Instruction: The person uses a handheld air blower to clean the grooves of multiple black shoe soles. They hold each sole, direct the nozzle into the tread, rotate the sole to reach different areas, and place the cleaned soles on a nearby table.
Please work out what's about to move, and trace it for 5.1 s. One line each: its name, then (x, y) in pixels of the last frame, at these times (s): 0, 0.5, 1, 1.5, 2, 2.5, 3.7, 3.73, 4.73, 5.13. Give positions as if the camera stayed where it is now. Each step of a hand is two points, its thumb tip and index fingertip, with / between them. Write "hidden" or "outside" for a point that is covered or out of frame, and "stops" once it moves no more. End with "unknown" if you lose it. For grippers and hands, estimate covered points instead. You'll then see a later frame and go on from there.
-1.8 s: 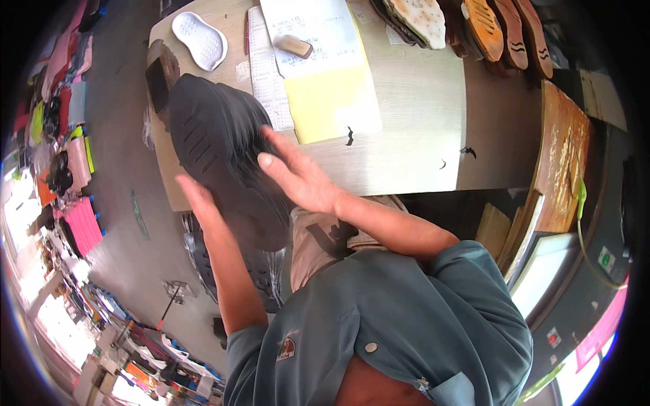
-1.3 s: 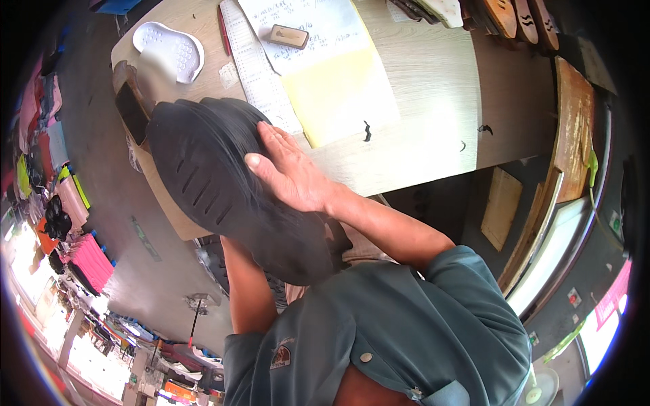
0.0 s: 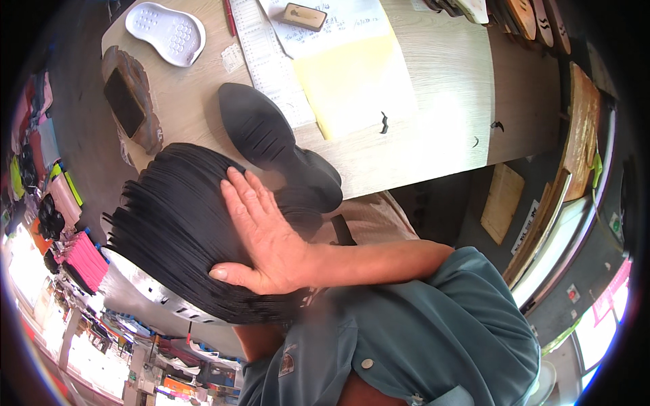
large stack of black shoe soles: (203, 233) (203, 208) (217, 201) (209, 202) stops
smaller stack of black shoe soles: (279, 147) (279, 147) (279, 147) (278, 143) (274, 150) (428, 181) (567, 207) (570, 207) (583, 160) (580, 153)
lime green air blow gun: (595, 171) (595, 171) (595, 171) (595, 171) (595, 171) (595, 171) (595, 171) (595, 171) (573, 228) (572, 213)
left hand: (199, 252)/(214, 229) (174, 208)/(187, 193) (161, 222)/(170, 206) (267, 161)/(255, 160) (254, 159)/(256, 148) (411, 261)/(337, 164) (565, 218)/(548, 159) (566, 220)/(551, 159) (591, 141)/(579, 126) (592, 129)/(575, 121)
right hand: (216, 278)/(230, 183) (202, 203)/(232, 158) (270, 163)/(289, 120) (269, 142)/(300, 116) (270, 163)/(283, 141) (435, 244)/(411, 158) (585, 183)/(590, 176) (589, 178)/(595, 175) (573, 224)/(576, 223) (570, 215)/(575, 213)

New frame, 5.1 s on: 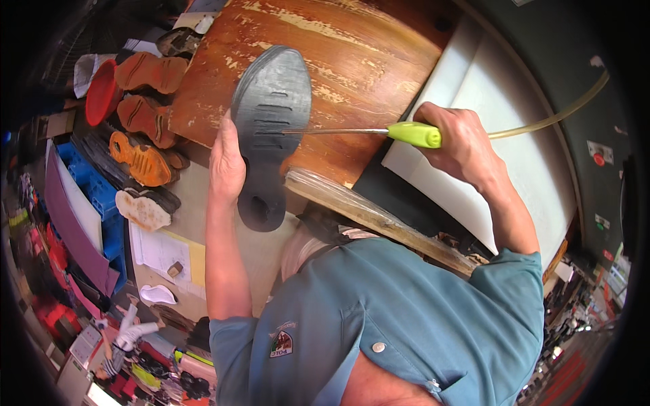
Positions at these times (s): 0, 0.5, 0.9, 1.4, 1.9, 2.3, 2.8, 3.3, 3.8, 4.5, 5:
smaller stack of black shoe soles: (269, 134) (265, 139) (268, 140) (264, 126) (273, 121) (271, 121) (255, 121) (389, 143) (360, 140) (357, 136) (358, 134)
lime green air blow gun: (414, 134) (406, 135) (413, 146) (435, 128) (417, 80) outside stops
left hand: (222, 113)/(251, 102) (214, 112)/(242, 105) (262, 126)/(225, 105) (272, 152)/(220, 109) (269, 159)/(228, 114) (277, 159)/(216, 113) (219, 122)/(225, 113) (261, 157)/(280, 115) (339, 130)/(322, 90) (282, 128)/(272, 118) (313, 143)/(286, 107)
right hand: (421, 134)/(422, 122) (415, 141)/(411, 129) (418, 146)/(419, 133) (433, 134)/(439, 124) (426, 88)/(429, 64) (325, 139)/(326, 99) (252, 126)/(256, 129) (367, 273)/(353, 145) (368, 156)/(363, 140) (385, 177)/(405, 140) (398, 179)/(406, 142)

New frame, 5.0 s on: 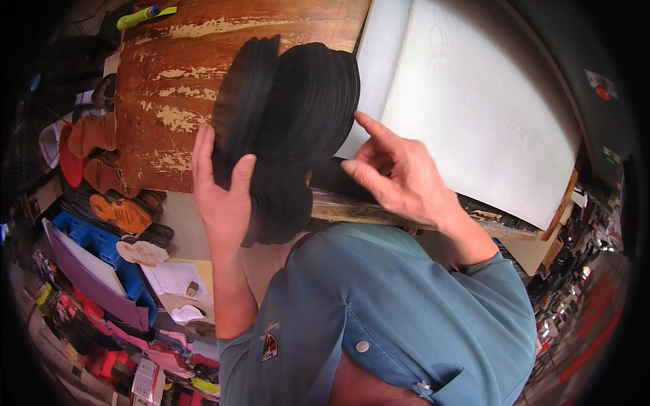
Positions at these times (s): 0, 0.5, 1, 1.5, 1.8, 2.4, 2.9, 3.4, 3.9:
smaller stack of black shoe soles: (282, 137) (277, 136) (265, 137) (256, 135) (256, 135) (268, 130) (260, 130) stops
lime green air blow gun: (135, 18) (135, 18) (119, 40) (187, 188) (286, 223) (398, 185) (391, 135) (408, 178) (404, 160)
left hand: (249, 154)/(211, 126) (253, 151)/(205, 125) (226, 147)/(195, 126) (116, 197)/(138, 141) (209, 212)/(246, 180) (203, 147)/(179, 122) (177, 149)/(162, 127) (223, 146)/(181, 117) (223, 150)/(181, 119)
right hand: (354, 165)/(356, 116) outside (199, 1)/outside (349, 182)/(318, 137) (318, 242)/(314, 205) (423, 164)/(426, 156) (404, 147)/(406, 137) (431, 158)/(426, 147) (422, 163)/(421, 152)

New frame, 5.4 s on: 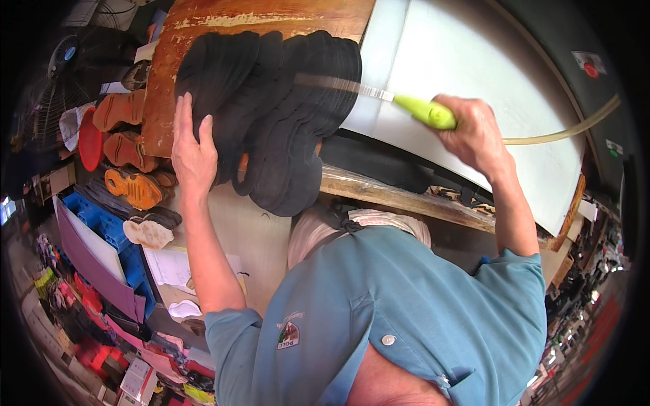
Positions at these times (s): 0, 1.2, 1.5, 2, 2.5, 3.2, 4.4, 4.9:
lime green air blow gun: (427, 111) (429, 144) (433, 119) (422, 130) (443, 142) (437, 153) (429, 167) (417, 191)
left hand: (208, 117)/(189, 93) (259, 129)/(207, 83) (253, 128)/(211, 84) (240, 125)/(210, 84) (249, 125)/(210, 83) (257, 125)/(208, 82) (225, 115)/(175, 94) (208, 106)/(169, 95)
right hand: (429, 122)/(437, 115) (436, 139)/(446, 135) (432, 126)/(444, 125) (428, 134)/(433, 127) (446, 158)/(448, 149) (446, 148)/(456, 145) (446, 169)/(444, 157) (430, 196)/(434, 189)

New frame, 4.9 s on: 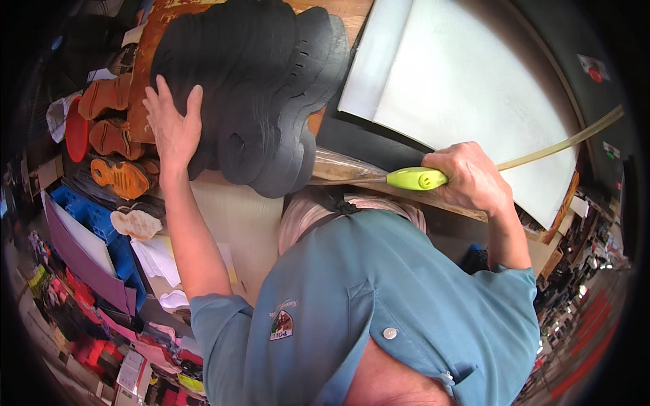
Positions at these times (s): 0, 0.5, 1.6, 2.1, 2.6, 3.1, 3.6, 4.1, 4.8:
smaller stack of black shoe soles: (249, 93) (248, 93) (239, 94) (240, 91) (243, 88) (239, 88) stops
lime green air blow gun: (416, 179) (396, 131) (327, 115) (362, 72) (417, 97) (438, 128) (415, 173) (389, 167) (300, 57)
left hand: (198, 87)/(156, 77) (181, 87)/(159, 71) (152, 75)/(143, 59) (164, 77)/(146, 60) (164, 80)/(147, 62) (161, 80)/(146, 61) (147, 80)/(142, 62) (136, 88)/(129, 70) (147, 95)/(139, 75)
right hand: (430, 184)/(435, 177) (409, 142)/(409, 133) (348, 114)/(345, 102) (370, 85)/(377, 78) (415, 107)/(431, 106) (433, 143)/(450, 139) (440, 180)/(438, 169) (408, 176)/(409, 166) (312, 75)/(317, 65)

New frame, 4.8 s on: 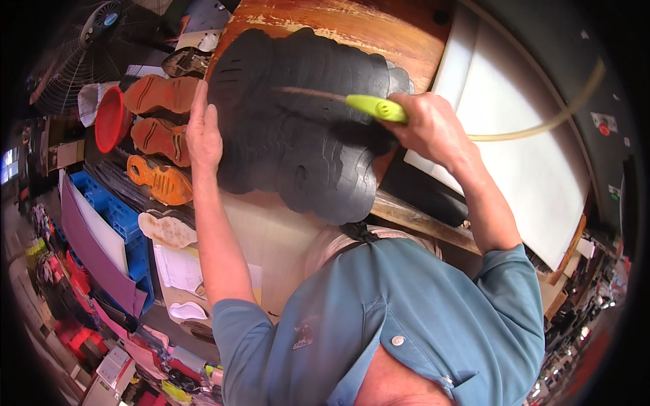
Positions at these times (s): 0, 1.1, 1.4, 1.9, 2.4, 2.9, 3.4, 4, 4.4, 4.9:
smaller stack of black shoe soles: (303, 122) (305, 121) (306, 126) (307, 125) (311, 122) (323, 120) (313, 110) (322, 101) (321, 112) (323, 117)
lime green air blow gun: (377, 108) (397, 93) (439, 78) (452, 66) hidden hidden hidden outside stops
left hand: (213, 106)/(207, 83) (229, 101)/(216, 83) (229, 99)/(207, 89) (235, 104)/(199, 101) (240, 115)/(215, 113) (250, 119)/(237, 117) (281, 119)/(271, 105) (226, 107)/(238, 97) (316, 132)/(291, 101) (338, 158)/(306, 94)
right hand: (385, 126)/(390, 118) (406, 102)/(408, 90) (431, 94)/(436, 85) (447, 80)/(454, 66) (396, 192)/(402, 164) (386, 157)/(377, 150) (331, 121)/(345, 102) (343, 119)/(349, 96) (338, 123)/(333, 98) (360, 135)/(357, 113)

